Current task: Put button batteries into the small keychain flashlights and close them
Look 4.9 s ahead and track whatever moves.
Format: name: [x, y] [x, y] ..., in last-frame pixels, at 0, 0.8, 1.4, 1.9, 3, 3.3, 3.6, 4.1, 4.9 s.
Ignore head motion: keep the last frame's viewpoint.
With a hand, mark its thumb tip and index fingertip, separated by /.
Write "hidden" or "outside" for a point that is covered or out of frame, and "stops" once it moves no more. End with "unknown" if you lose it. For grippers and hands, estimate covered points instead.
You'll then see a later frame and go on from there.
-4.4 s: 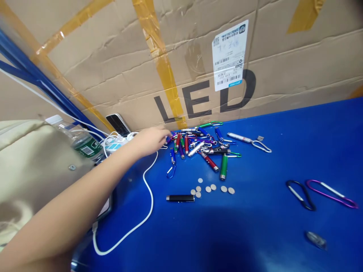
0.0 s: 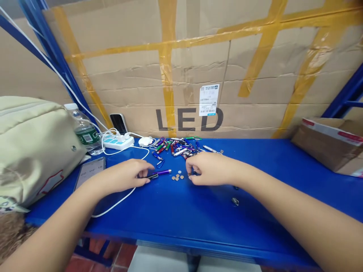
black keychain flashlight: [150, 178] [187, 167] [187, 167] [185, 168] [181, 169] [182, 170] [182, 171] [185, 173] [188, 179]
silver button battery: hidden [194, 164] [192, 168] [192, 168] [187, 168] [188, 168] [188, 169] [190, 172] hidden
silver button battery: hidden hidden hidden hidden hidden [208, 178] [208, 178] [205, 172] [194, 174]
left hand: [150, 178]/[155, 174] [190, 169]/[192, 168] [183, 165]/[187, 168] [185, 169]/[189, 168] [184, 171]/[187, 169] [184, 171]/[187, 169] [184, 172]/[187, 170] [185, 175]/[189, 174] [190, 179]/[193, 183]
right hand: [195, 178]/[191, 177] [198, 168]/[195, 166] [193, 169]/[191, 170] [193, 170]/[190, 168] [203, 180]/[203, 176] [206, 180]/[206, 178] [210, 179]/[209, 178] [207, 172]/[207, 174] [198, 175]/[195, 176]

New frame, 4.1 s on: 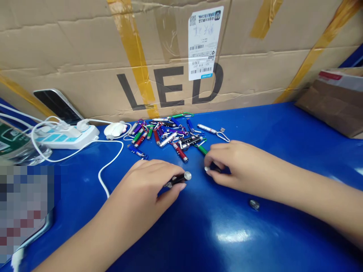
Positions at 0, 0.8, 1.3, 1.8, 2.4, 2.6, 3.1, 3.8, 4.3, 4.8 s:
black keychain flashlight: [179, 179] [186, 188] [186, 186] [187, 188] [174, 161] [176, 164] [187, 176] [186, 186] [186, 183] [184, 183]
silver button battery: [207, 168] [195, 186] [194, 184] [195, 188] [174, 153] [177, 156] [193, 172] hidden hidden hidden
silver button battery: hidden hidden hidden hidden hidden hidden hidden [197, 186] [195, 179] [193, 179]
left hand: [180, 183]/[185, 179] [188, 190]/[194, 192] [187, 190]/[194, 188] [188, 192]/[194, 190] [171, 165]/[173, 158] [172, 168]/[177, 160] [186, 184]/[190, 176] [186, 189]/[193, 185] [186, 189]/[192, 182] [185, 187]/[190, 182]
right hand: [210, 168]/[210, 170] [202, 187]/[197, 187] [215, 174]/[210, 169] [222, 173]/[219, 177] [186, 174]/[184, 172] [186, 177]/[181, 178] [194, 175]/[193, 176] [190, 182]/[196, 181] [195, 168]/[196, 166] [211, 174]/[206, 176]

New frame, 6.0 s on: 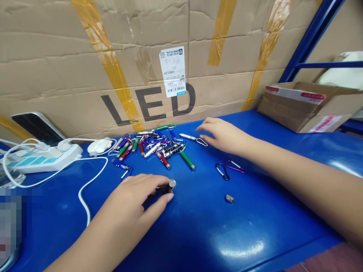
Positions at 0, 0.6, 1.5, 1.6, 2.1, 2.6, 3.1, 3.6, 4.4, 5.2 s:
silver flashlight end cap: [195, 138] [195, 138] [202, 148] [192, 157] [170, 172] [167, 175] [169, 177] [166, 177] [168, 179] [168, 181]
right hand: [201, 136]/[197, 134] [207, 136]/[206, 135] [205, 155]/[197, 153] [195, 163]/[188, 163] [176, 174]/[175, 174] [169, 179]/[174, 173] [170, 179]/[177, 177] [173, 178]/[173, 179] [174, 176]/[173, 176] [176, 179]/[174, 178]

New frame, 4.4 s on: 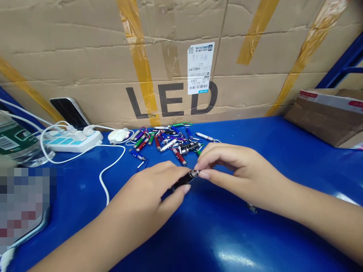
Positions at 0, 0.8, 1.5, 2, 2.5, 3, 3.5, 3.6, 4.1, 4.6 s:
black keychain flashlight: [183, 181] [184, 181] [187, 181] [189, 178] [189, 172] [181, 177] [190, 178] [192, 179] [193, 179] [194, 182]
silver flashlight end cap: [195, 173] [195, 174] [194, 175] [195, 174] [195, 170] [194, 170] [196, 176] [197, 179] [202, 177] [201, 180]
left hand: [186, 185]/[195, 180] [187, 185]/[192, 185] [187, 185]/[192, 184] [187, 183]/[190, 180] [181, 178]/[185, 170] [184, 180]/[192, 178] [184, 183]/[186, 175] [182, 183]/[185, 174] [187, 184]/[191, 177] [188, 185]/[188, 180]
right hand: [198, 171]/[195, 172] [199, 175]/[195, 174] [200, 176]/[198, 184] [200, 174]/[205, 184] [193, 168]/[203, 178] [202, 171]/[198, 170] [202, 177]/[208, 186] [201, 180]/[211, 188] [195, 170]/[211, 186] [193, 170]/[212, 194]

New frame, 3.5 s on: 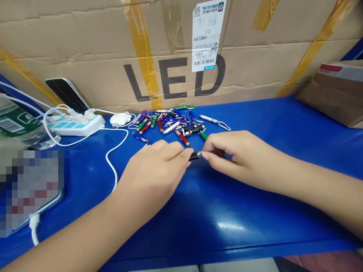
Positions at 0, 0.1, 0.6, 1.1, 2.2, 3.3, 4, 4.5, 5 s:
black keychain flashlight: [193, 156] [195, 158] [197, 157] [198, 159] [192, 149] [199, 155] [208, 155] [207, 156] [194, 154]
left hand: [188, 161]/[190, 155] [186, 161]/[189, 154] [191, 161]/[195, 155] [192, 162]/[192, 159] [188, 153]/[202, 127] [191, 154]/[199, 143] [198, 163]/[210, 154] [203, 168]/[214, 161] [200, 155]/[205, 151]
right hand: [206, 155]/[212, 163] [205, 158]/[215, 165] [200, 146]/[215, 162] [198, 146]/[216, 169] [200, 136]/[213, 157] [197, 143]/[213, 164] [198, 143]/[214, 161] [199, 150]/[221, 164] [200, 139]/[220, 165]

